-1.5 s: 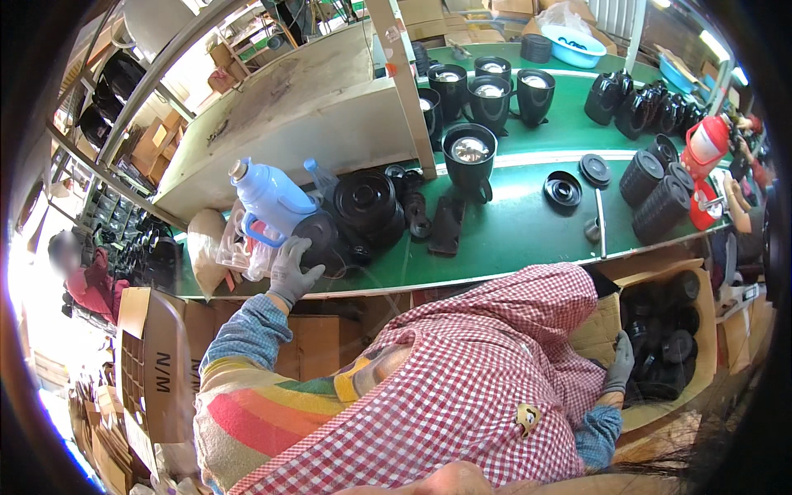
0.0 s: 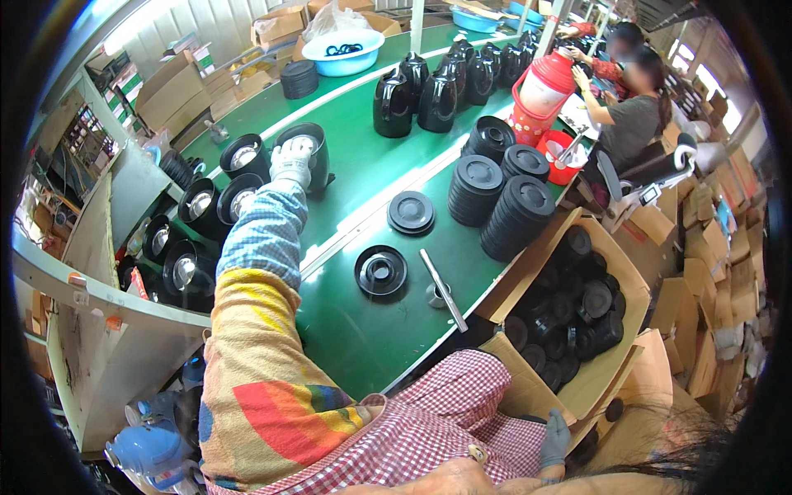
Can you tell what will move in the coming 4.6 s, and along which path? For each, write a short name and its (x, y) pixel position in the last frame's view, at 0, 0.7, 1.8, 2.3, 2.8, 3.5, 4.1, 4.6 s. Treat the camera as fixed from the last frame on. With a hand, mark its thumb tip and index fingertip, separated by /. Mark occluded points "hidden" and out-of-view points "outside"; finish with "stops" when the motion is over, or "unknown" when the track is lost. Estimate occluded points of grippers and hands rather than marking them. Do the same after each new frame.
black thermos jug body: (304, 158) (537, 406) (511, 434) (511, 434) (496, 456) (497, 451) (504, 450) (503, 450)
round black base cap: (532, 196) (532, 196) (535, 190) (576, 412) (533, 455) (532, 447) (544, 447) (544, 444)
left hand: (304, 167)/(309, 144) (504, 427)/(516, 417) (513, 209)/(521, 179) (547, 406)/(562, 381) (530, 429)/(528, 434) (523, 435)/(525, 434) (519, 454)/(552, 406) (520, 455)/(548, 407)
right hand: (553, 417)/(552, 410) (570, 416)/(576, 388) (554, 410)/(552, 396) (595, 420)/(574, 395) (534, 454)/(527, 448) (528, 443)/(521, 442) (543, 448)/(544, 419) (528, 453)/(544, 421)

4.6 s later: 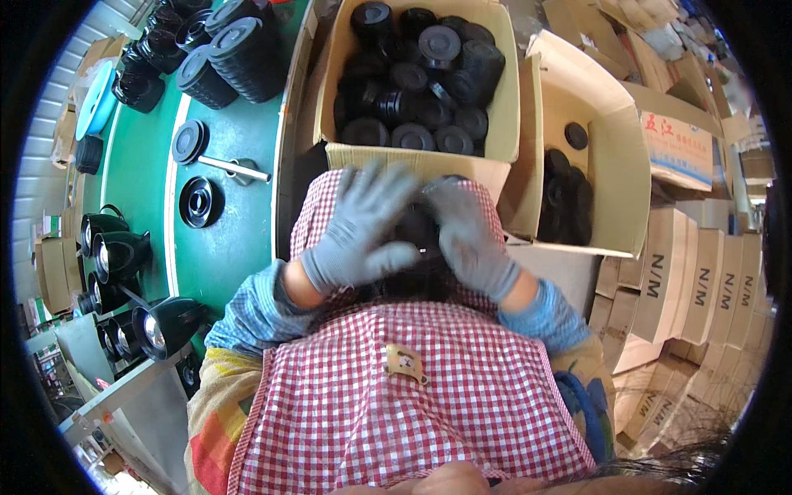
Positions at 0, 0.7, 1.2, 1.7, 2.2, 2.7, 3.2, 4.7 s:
black thermos jug body: (412, 260) (412, 257) (386, 265) (376, 259) (389, 261) (407, 247) (383, 212) (135, 117)
round black base cap: (418, 226) (418, 227) (395, 220) (401, 221) (407, 222) (413, 223) (225, 424) (115, 110)
black thermos jug body: (121, 255) (121, 255) (121, 255) (121, 255) (121, 255) (121, 255) (121, 255) (113, 231)
left hand: (418, 257)/(409, 177) (406, 204)/(398, 183) (434, 195)/(439, 193) (444, 206)/(444, 208) (445, 224)/(440, 214) (339, 157)/(347, 162) (292, 240)/(323, 231) (118, 246)/(110, 229)
right hand: (430, 247)/(426, 196) (434, 274)/(420, 198) (395, 288)/(357, 242) (377, 287)/(346, 254) (399, 293)/(352, 264) (409, 215)/(396, 193) (405, 250)/(374, 170) (432, 181)/(426, 161)

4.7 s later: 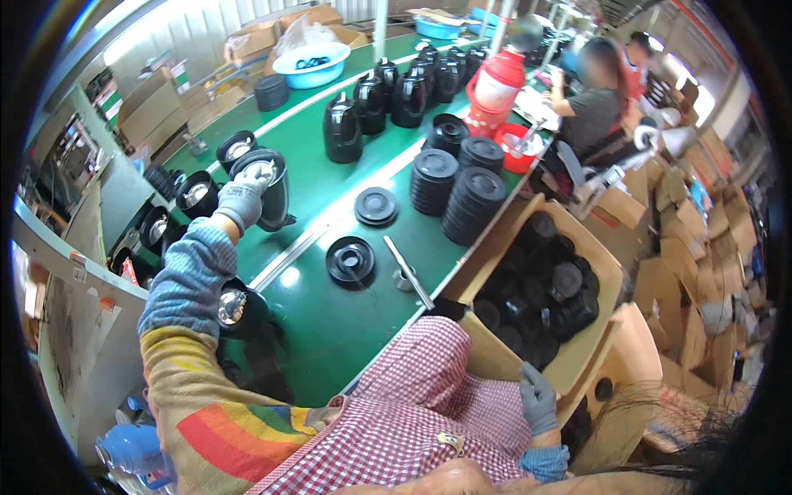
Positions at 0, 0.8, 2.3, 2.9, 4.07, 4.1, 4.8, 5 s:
black thermos jug body: (262, 188) (498, 425) (473, 414) (494, 404) (499, 424) (498, 424) (489, 423) (483, 422)
round black base cap: (483, 186) (483, 186) (483, 186) (483, 180) (543, 401) (541, 402) (523, 413) (517, 413)
left hand: (257, 205)/(263, 184) (463, 410)/(475, 409) (434, 419)/(458, 386) (469, 200)/(476, 176) (498, 439)/(510, 422) (496, 439)/(508, 422) (521, 387)/(521, 399) (518, 393)/(518, 401)
right hand: (520, 383)/(524, 367) (529, 412)/(531, 384) (478, 422)/(481, 388) (495, 415)/(498, 387) (556, 420)/(549, 402) (553, 420)/(546, 401) (532, 424)/(523, 418) (524, 420)/(519, 421)

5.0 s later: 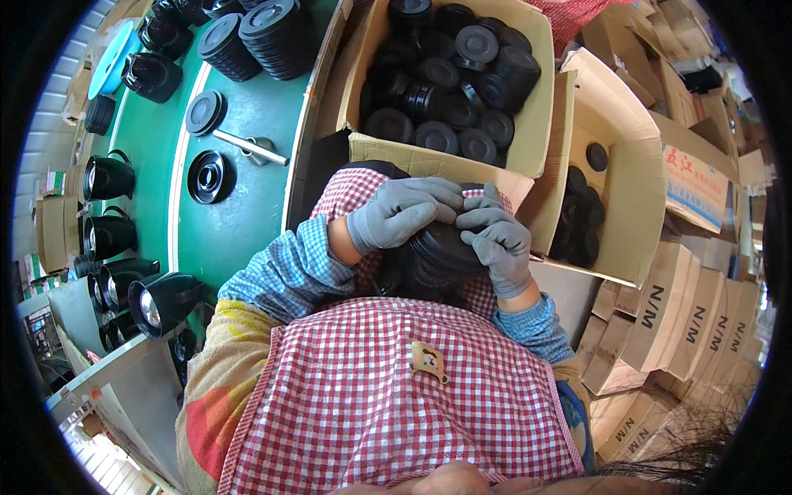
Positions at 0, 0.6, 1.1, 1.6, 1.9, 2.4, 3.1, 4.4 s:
black jug with fitted base: hidden hidden hidden (245, 466) (245, 466) (252, 446) (133, 258) outside
black thermos jug body: (421, 267) (447, 270) (420, 271) (426, 240) stops
round black base cap: (448, 243) (459, 238) (439, 226) (448, 202) stops
black thermos jug body: (163, 303) (163, 303) (163, 303) (163, 303) (163, 303) (160, 299) (254, 83) outside
left hand: (433, 211)/(452, 220) (452, 262)/(463, 231) (380, 264)/(394, 215) (185, 430)/(180, 424) (233, 442)/(219, 424) (258, 450)/(248, 436) (119, 243)/(130, 209) (386, 66)/(393, 42)
right hand: (473, 244)/(469, 247) (487, 214)/(456, 200) (477, 204)/(457, 180) (434, 170)/(409, 140) (247, 266)/(218, 238) (202, 311)/(167, 304) (314, 95)/(294, 81) (497, 148)/(504, 94)

